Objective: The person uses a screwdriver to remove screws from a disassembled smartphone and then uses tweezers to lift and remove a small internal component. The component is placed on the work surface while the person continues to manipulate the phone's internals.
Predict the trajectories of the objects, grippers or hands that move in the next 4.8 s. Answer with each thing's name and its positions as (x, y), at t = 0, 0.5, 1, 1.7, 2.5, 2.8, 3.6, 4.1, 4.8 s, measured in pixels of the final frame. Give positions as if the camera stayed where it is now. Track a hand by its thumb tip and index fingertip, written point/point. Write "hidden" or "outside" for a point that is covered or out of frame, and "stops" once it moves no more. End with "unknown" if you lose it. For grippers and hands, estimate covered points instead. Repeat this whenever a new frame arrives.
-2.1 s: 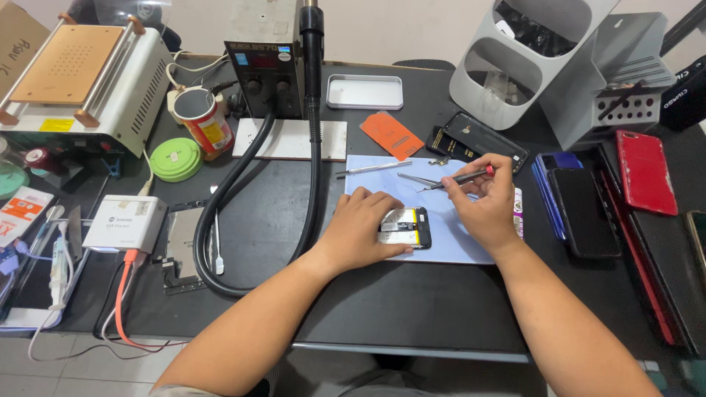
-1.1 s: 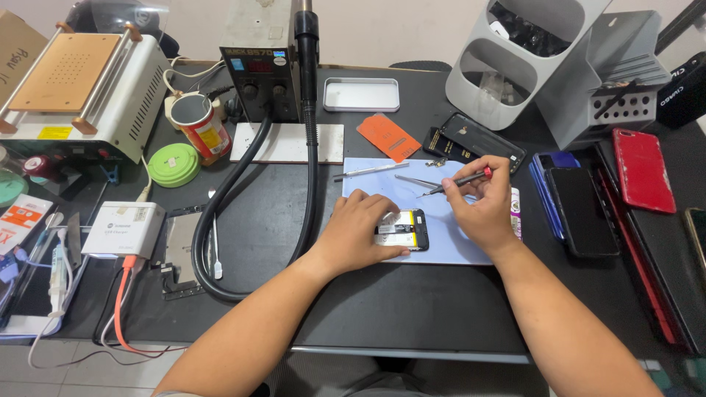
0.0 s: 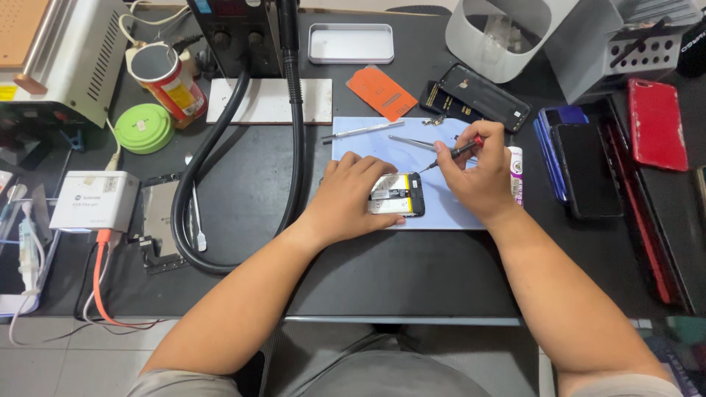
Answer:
left hand: (398, 225)/(393, 175) (402, 222)/(392, 174) (410, 180)/(403, 175) (404, 174)/(402, 168) (405, 170)/(392, 165) (411, 181)/(400, 173) (406, 179)/(396, 175) (406, 177)/(399, 174) (405, 170)/(407, 162)
right hand: (438, 147)/(467, 135) (435, 145)/(467, 134) (443, 139)/(476, 131) (446, 139)/(481, 129) (428, 154)/(462, 138) (425, 157)/(460, 140) (440, 147)/(476, 136) (444, 145)/(479, 135) (440, 149)/(476, 137)

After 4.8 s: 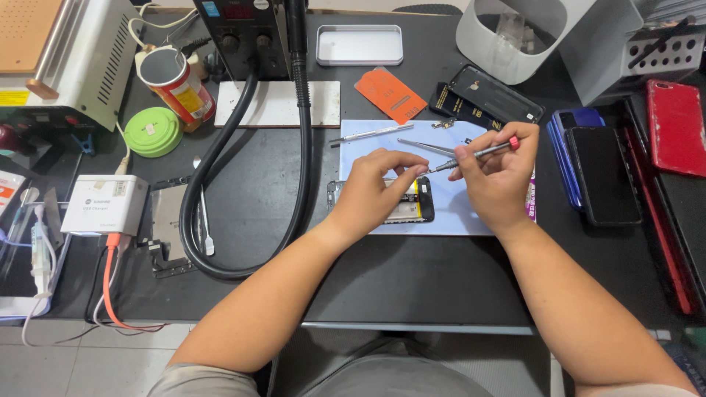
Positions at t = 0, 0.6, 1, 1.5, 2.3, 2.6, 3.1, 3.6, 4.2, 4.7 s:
precision screwdriver with red cap: (472, 156) (474, 155) (479, 159) (462, 174) (457, 183) (449, 188) (455, 182) stops
left hand: (423, 171)/(425, 162) (421, 168)/(425, 163) (425, 222)/(421, 164) (422, 227)/(418, 169) (420, 228)/(415, 170) (420, 228)/(416, 170) (420, 228)/(415, 172) (420, 228)/(416, 173) stops
right hand: (459, 148)/(498, 136) (460, 154)/(498, 138) (466, 146)/(501, 140) (447, 160)/(472, 153) (432, 174)/(460, 167) (426, 180)/(449, 174) (433, 187)/(457, 167) (441, 194)/(457, 169) (439, 188)/(453, 168) (444, 189)/(455, 169)

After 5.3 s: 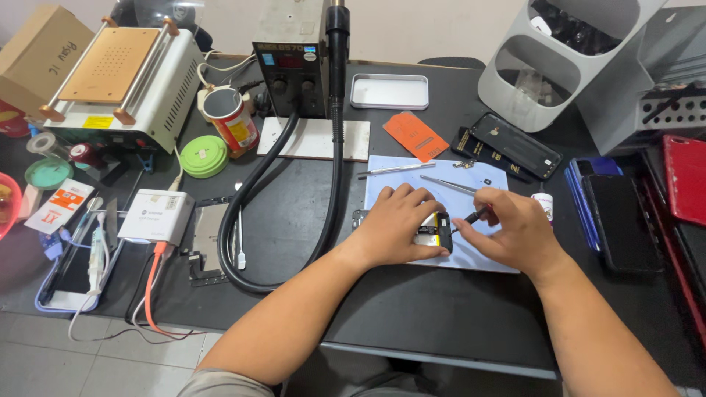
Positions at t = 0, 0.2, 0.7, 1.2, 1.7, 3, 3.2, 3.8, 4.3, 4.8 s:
precision screwdriver with red cap: (473, 216) (474, 213) (477, 214) (488, 205) (480, 206) (482, 213) (481, 212) (475, 216) (467, 222) (464, 227)
left hand: (444, 258)/(442, 212) (446, 250)/(442, 215) (447, 239)/(443, 234) (446, 231)/(444, 223) (454, 224)/(448, 218) (434, 244)/(439, 211) (434, 244)/(440, 210) (433, 246)/(440, 200) stops
right hand: (459, 225)/(479, 202) (463, 226)/(480, 201) (470, 217)/(486, 200) (481, 201)/(505, 188) (469, 207)/(492, 193) (471, 209)/(493, 199) (467, 208)/(490, 197) (459, 214)/(479, 202) (454, 220)/(471, 212) (448, 230)/(462, 214)

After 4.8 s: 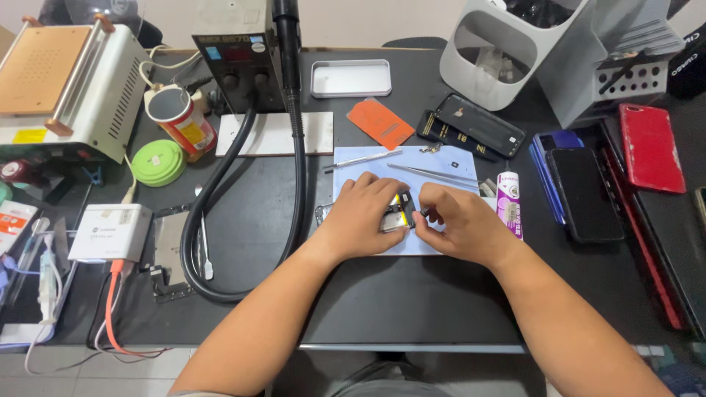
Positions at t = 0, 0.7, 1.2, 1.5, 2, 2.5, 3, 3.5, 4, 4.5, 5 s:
precision screwdriver with red cap: (429, 214) (427, 212) (430, 206) (428, 202) (429, 202) (436, 202) (439, 195) (434, 195) (426, 196) stops
right hand: (415, 218)/(426, 201) (410, 219)/(424, 201) (416, 216)/(424, 193) (425, 216)/(425, 188) (425, 217)/(428, 186) (425, 208)/(441, 189) (426, 199)/(447, 181) (419, 200)/(438, 183) (409, 199)/(426, 185) stops

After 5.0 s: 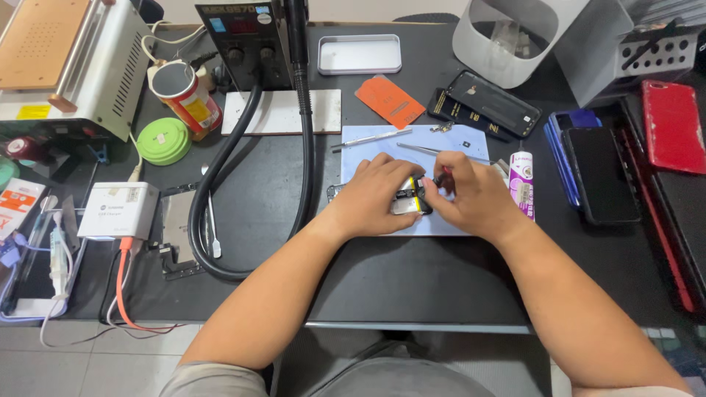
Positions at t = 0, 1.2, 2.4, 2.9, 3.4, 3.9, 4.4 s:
precision screwdriver with red cap: (439, 181) (439, 181) (444, 174) (447, 173) (449, 173) (450, 172) (457, 169)
left hand: (415, 220)/(421, 173) (421, 221)/(419, 177) (415, 204)/(416, 197) (419, 203)/(416, 197) (420, 198)/(412, 195) (418, 200)/(413, 191) (418, 205)/(412, 197)
right hand: (423, 185)/(439, 163) (430, 192)/(439, 167) (437, 187)/(442, 158) (440, 184)/(451, 158) (438, 178)/(455, 159) (440, 176)/(457, 156) (446, 171)/(465, 153)

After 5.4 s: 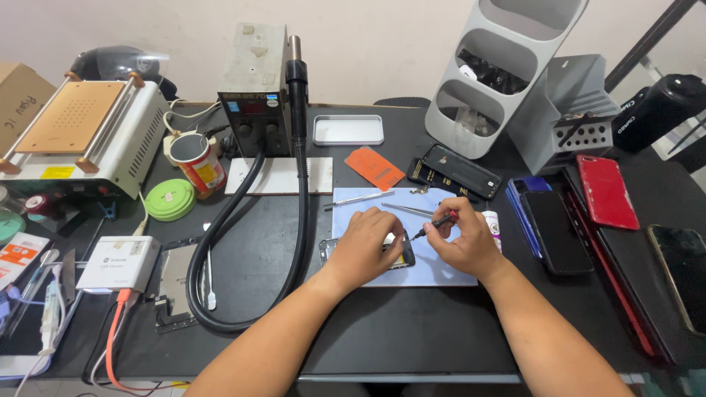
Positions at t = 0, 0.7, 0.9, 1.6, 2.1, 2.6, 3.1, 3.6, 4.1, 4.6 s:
precision screwdriver with red cap: (434, 225) (430, 223) (432, 222) (432, 222) (431, 223) (432, 225) (435, 226) (432, 227) (442, 209) (439, 211)
left hand: (400, 242)/(397, 236) (405, 244)/(404, 235) (406, 246)/(405, 236) (408, 242)/(408, 230) (408, 245)/(406, 233) (408, 247)/(407, 233) (406, 247)/(405, 234) (408, 249)/(404, 232) (408, 273)/(401, 227) (410, 268)/(407, 244)
right hand: (426, 227)/(442, 212) (422, 228)/(437, 212) (422, 226)/(437, 210) (423, 226)/(437, 210) (421, 227)/(436, 212) (426, 229)/(439, 214) (425, 230)/(442, 215) (423, 230)/(439, 214) (432, 212)/(453, 201) (427, 211)/(440, 207)

